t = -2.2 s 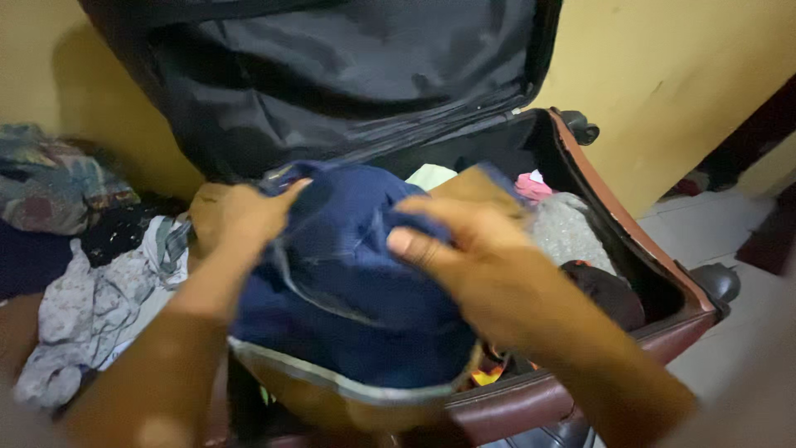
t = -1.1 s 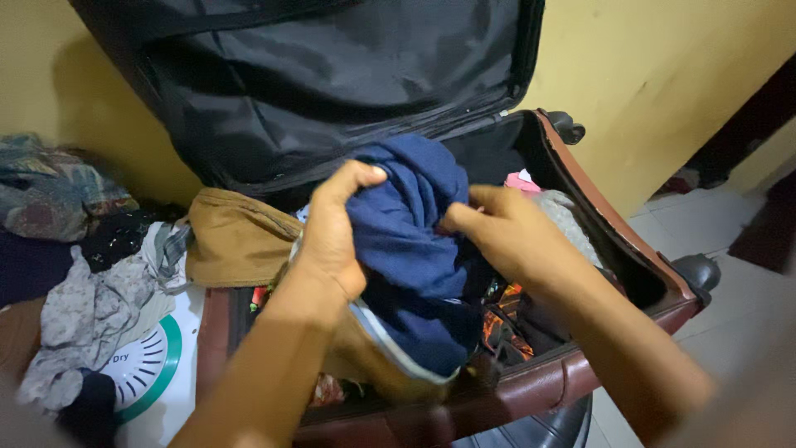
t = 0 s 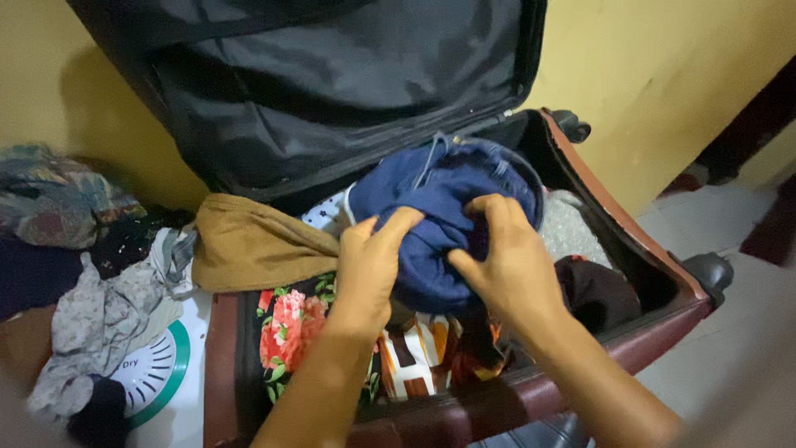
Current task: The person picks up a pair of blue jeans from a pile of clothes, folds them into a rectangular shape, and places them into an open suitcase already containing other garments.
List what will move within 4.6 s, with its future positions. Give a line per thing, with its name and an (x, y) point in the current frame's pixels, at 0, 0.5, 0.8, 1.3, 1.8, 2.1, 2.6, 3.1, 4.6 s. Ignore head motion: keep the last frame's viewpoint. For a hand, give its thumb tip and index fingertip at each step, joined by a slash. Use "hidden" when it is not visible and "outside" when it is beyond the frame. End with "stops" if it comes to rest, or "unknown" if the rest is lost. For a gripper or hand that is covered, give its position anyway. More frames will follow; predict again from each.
blue jeans with tan lining: (438, 224) (445, 239) (446, 233) (428, 231) (435, 234) (424, 229) (440, 221) (436, 226) (428, 259)
left hand: (422, 209)/(429, 216) (417, 208)/(378, 221) (441, 237)/(408, 222) (388, 210)/(391, 219) (398, 212)/(404, 231) (418, 193)/(379, 228) (442, 240)/(403, 194) (393, 253)/(371, 230) (420, 241)/(387, 227)
right hand: (450, 250)/(466, 209) (462, 233)/(453, 221) (444, 204)/(448, 190) (438, 272)/(421, 173) (478, 240)/(476, 210) (434, 248)/(449, 226) (480, 198)/(471, 201) (477, 176)/(454, 187) (429, 224)/(423, 199)

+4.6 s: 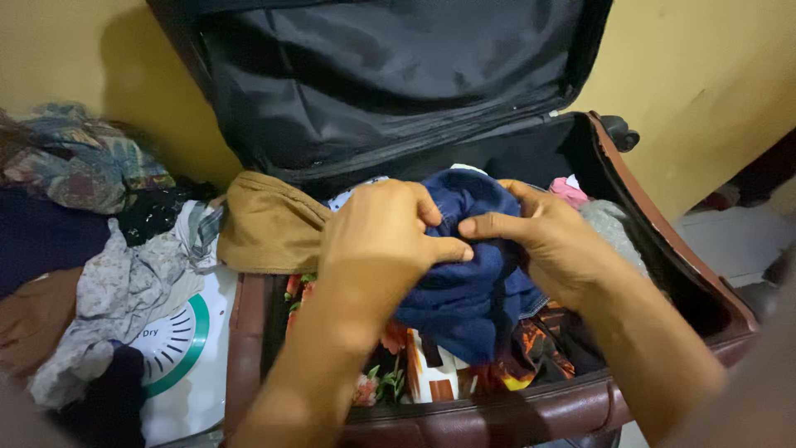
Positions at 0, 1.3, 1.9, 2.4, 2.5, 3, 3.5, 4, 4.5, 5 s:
blue jeans with tan lining: (463, 261) (456, 265) (455, 243) (478, 194) (498, 176) (443, 241) (421, 232) (428, 241) (452, 253) (458, 248)
left hand: (457, 242)/(423, 224) (459, 213)/(461, 204) (392, 243)/(409, 186) (310, 219)/(312, 190) (293, 212)/(291, 182) (393, 190)/(368, 175) (436, 249)/(420, 269) (433, 224)/(452, 232) (432, 234)/(425, 264) (460, 263)/(431, 258)
right hand: (469, 226)/(461, 198) (466, 261)/(469, 242) (499, 231)/(491, 211) (654, 165)/(656, 162) (717, 156)/(716, 153) (492, 274)/(505, 257) (471, 293)/(505, 282) (504, 248)/(497, 248) (527, 226)/(500, 229) (523, 186)/(479, 202)

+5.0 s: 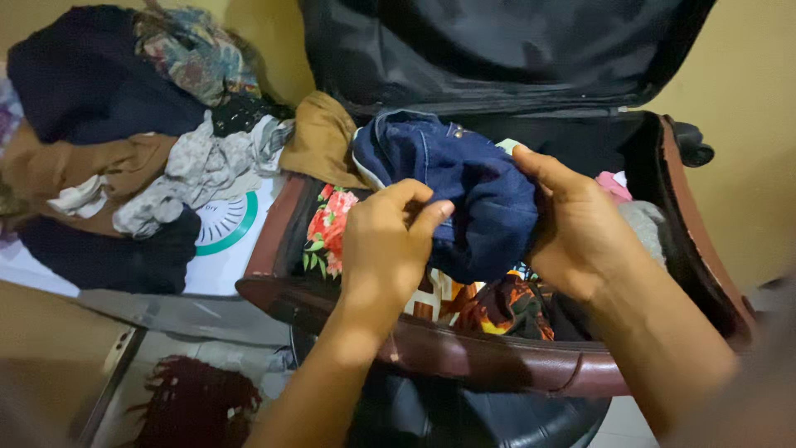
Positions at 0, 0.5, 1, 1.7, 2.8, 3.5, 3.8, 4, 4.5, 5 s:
blue jeans with tan lining: (454, 193) (451, 209) (422, 192) (408, 191) (429, 198) (426, 181) (419, 182) (425, 191) (413, 212) (427, 198)
left hand: (451, 204)/(431, 199) (424, 191)/(450, 199) (422, 193)/(426, 208) (427, 193)/(430, 212) (427, 221)/(436, 212) (295, 183)/(302, 181) (311, 178)/(305, 172) (354, 166)/(377, 128) (405, 179)/(398, 193) (357, 133)/(347, 136)
right hand: (522, 149)/(484, 160) (502, 171)/(497, 175) (425, 230)/(434, 228) (450, 262)/(457, 245) (486, 267)/(480, 233) (541, 198)/(548, 186) (534, 196)/(542, 187) (511, 208)/(522, 191) (454, 280)/(461, 273) (481, 254)/(488, 221)

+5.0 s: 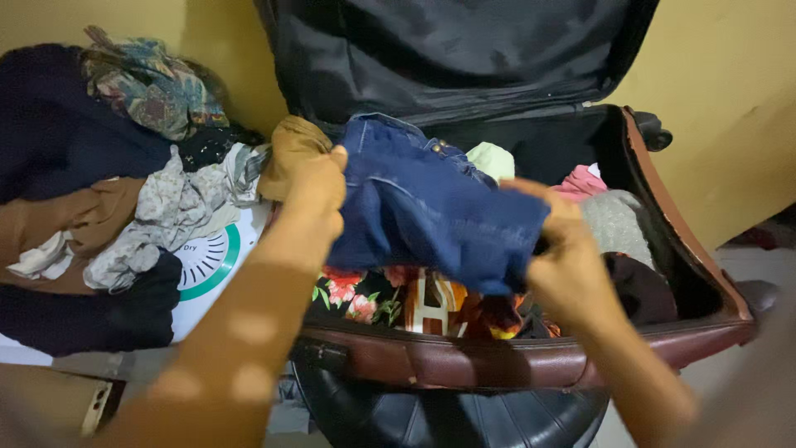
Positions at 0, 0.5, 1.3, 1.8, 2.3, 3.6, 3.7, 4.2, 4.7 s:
blue jeans with tan lining: (423, 205) (396, 189) (382, 196) (399, 202) (372, 197) (387, 212) (387, 212) (391, 215) (409, 209)
left hand: (341, 148)/(330, 152) (266, 179)/(259, 166) (432, 186)/(421, 221) (465, 222)/(403, 167) (456, 215)/(422, 208) (438, 209)/(434, 201) (432, 212)/(429, 204) (428, 201)/(435, 203) (423, 206)/(388, 193)
right hand: (490, 254)/(492, 222) (576, 186)/(578, 188) (474, 243)/(488, 230) (525, 211)/(504, 201) (472, 188)/(466, 192) (473, 225)/(480, 239) (511, 196)/(501, 210) (485, 233)/(482, 245) (508, 214)/(500, 221)

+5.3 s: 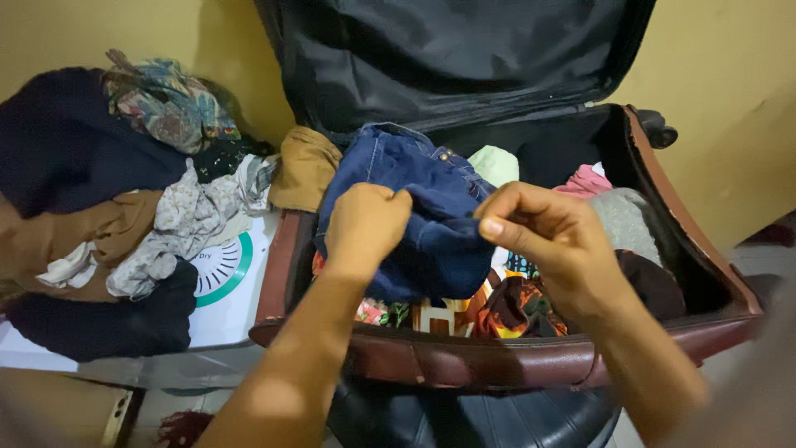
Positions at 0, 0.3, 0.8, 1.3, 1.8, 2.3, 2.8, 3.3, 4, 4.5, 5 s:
blue jeans with tan lining: (410, 209) (419, 209) (389, 200) (393, 203) (399, 199) (402, 205) (428, 176) (437, 198) (388, 189) (402, 202) (397, 201)
left hand: (400, 198)/(394, 202) (410, 178)/(417, 180) (481, 190)/(453, 214) (498, 196)/(467, 219) (483, 213)/(459, 234) (472, 230)/(465, 190) (305, 180)/(306, 149) (403, 158)/(379, 143) (455, 239)/(449, 224) (458, 192)/(473, 207) (456, 203)/(459, 221)
right hand: (489, 225)/(489, 234) (514, 205)/(506, 214) (485, 265)/(484, 242) (479, 230)/(484, 240) (481, 259)/(471, 224) (487, 241)/(483, 227) (644, 181)/(620, 177) (564, 207)/(586, 180) (478, 240)/(487, 230) (519, 212)/(506, 206) (490, 258)/(512, 264)

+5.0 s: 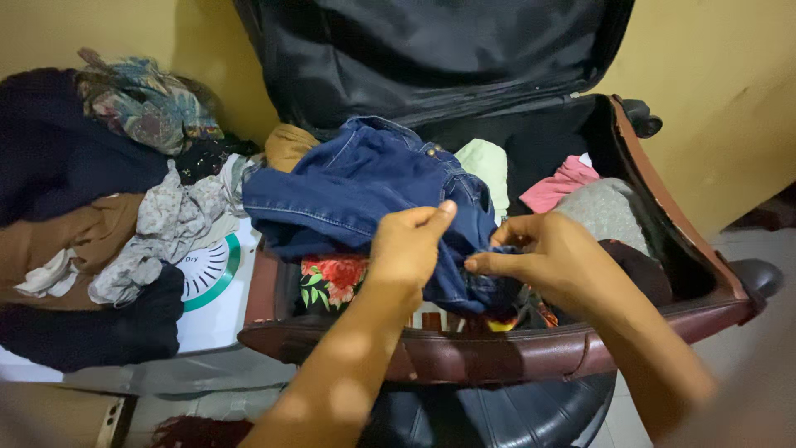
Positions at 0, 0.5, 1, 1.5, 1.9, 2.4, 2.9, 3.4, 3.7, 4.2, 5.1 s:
blue jeans with tan lining: (386, 205) (390, 204) (390, 206) (447, 194) (450, 210) (500, 194) (538, 192) (492, 217) (502, 215) (554, 194) (482, 209)
left hand: (445, 205)/(449, 222) (490, 216)/(464, 235) (451, 186)/(472, 198) (410, 239)/(401, 172) (363, 185)/(348, 168) (434, 210)/(431, 168) (344, 157)/(347, 161) (367, 83)/(387, 94) (439, 175)/(437, 105) (414, 137)/(425, 153) (448, 199)/(348, 158)
right hand: (481, 258)/(503, 264) (576, 175)/(547, 180) (542, 193)/(528, 189) (625, 206)/(627, 204) (641, 210)/(712, 162) (563, 176)/(536, 167) (661, 164)/(650, 150) (537, 223)/(539, 144) (508, 196)/(511, 178) (637, 139)/(614, 133) (508, 194)/(529, 166)

